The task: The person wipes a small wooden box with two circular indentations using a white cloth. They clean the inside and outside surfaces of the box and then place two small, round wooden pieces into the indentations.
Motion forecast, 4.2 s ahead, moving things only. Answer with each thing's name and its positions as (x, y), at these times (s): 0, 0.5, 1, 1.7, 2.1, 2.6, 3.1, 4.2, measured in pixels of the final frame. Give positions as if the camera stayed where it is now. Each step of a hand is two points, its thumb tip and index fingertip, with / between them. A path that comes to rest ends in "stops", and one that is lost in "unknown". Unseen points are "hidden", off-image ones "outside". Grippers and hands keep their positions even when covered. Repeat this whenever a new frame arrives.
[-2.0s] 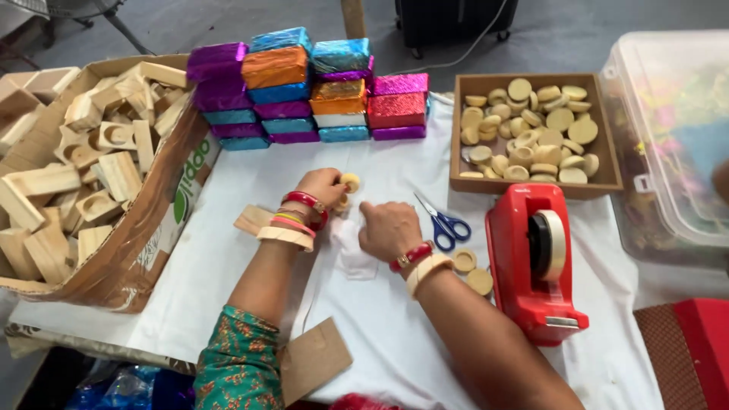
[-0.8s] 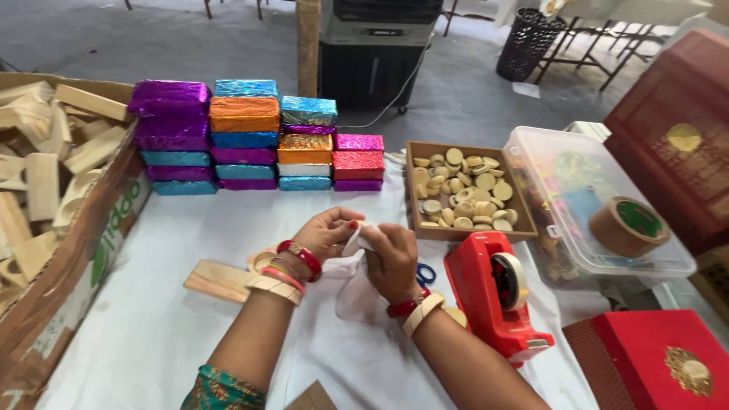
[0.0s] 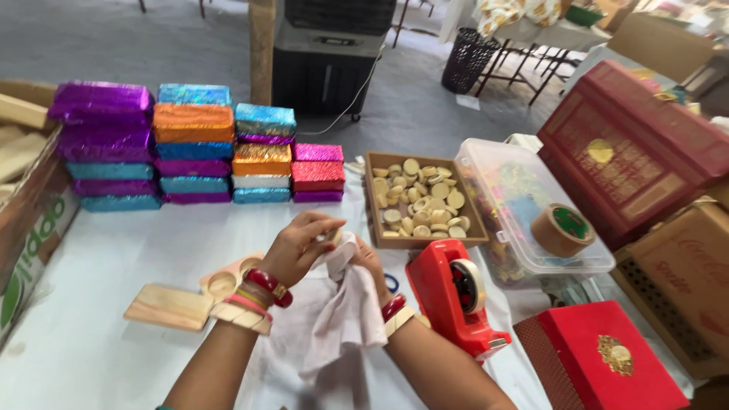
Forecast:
white cloth: (345, 307) (333, 310) (328, 302) (322, 301) (321, 305) (322, 300) (317, 303) (328, 301)
small round wooden piece: (336, 237) (320, 244) (317, 240) (270, 231) hidden hidden hidden (264, 254)
small round wooden piece: hidden hidden hidden (303, 249) (303, 249) (310, 245) (316, 240) (328, 246)
left hand: (329, 242)/(340, 223) (316, 232)/(318, 242) (315, 249)/(323, 230) (265, 221)/(271, 218) (282, 243)/(287, 241) (310, 259)/(314, 238) (321, 254)/(319, 217) (328, 247)/(328, 236)
right hand: (345, 246)/(335, 241) (332, 261)/(329, 250) (340, 248)/(335, 242) (336, 260)/(327, 258) (339, 259)/(332, 257) (339, 253)/(337, 246) (331, 256)/(333, 246) (339, 252)/(330, 241)

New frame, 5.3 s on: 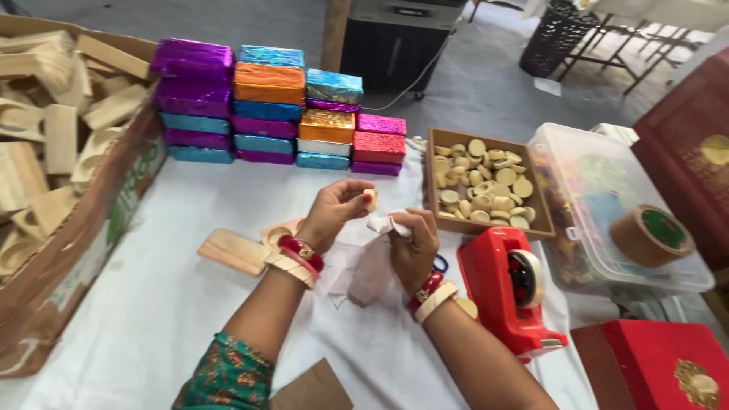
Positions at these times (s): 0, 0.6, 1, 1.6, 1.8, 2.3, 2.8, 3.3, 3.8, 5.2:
white cloth: (367, 268) (365, 267) (353, 256) (352, 273) (339, 287) (343, 290) (349, 290) (353, 289) (352, 290) (332, 286)
small round wooden piece: (370, 199) (376, 211) (371, 211) (356, 204) (342, 209) (342, 209) (310, 215) (283, 227) (288, 232) (277, 233)
left hand: (369, 197)/(374, 189) (372, 214)/(382, 203) (370, 214)/(378, 203) (354, 197)/(357, 190) (341, 202)/(343, 199) (344, 219)/(335, 204) (319, 228)/(312, 204) (287, 246)/(282, 219) (284, 246)/(281, 223) (280, 231)/(230, 201)
right hand: (388, 222)/(394, 216) (377, 229)/(379, 219) (369, 224)/(373, 201) (383, 253)/(375, 249) (359, 299)/(352, 292) (360, 302)/(352, 295) (360, 295)/(352, 287) (363, 293)/(355, 286) (364, 292)/(355, 284) (339, 277)/(313, 236)

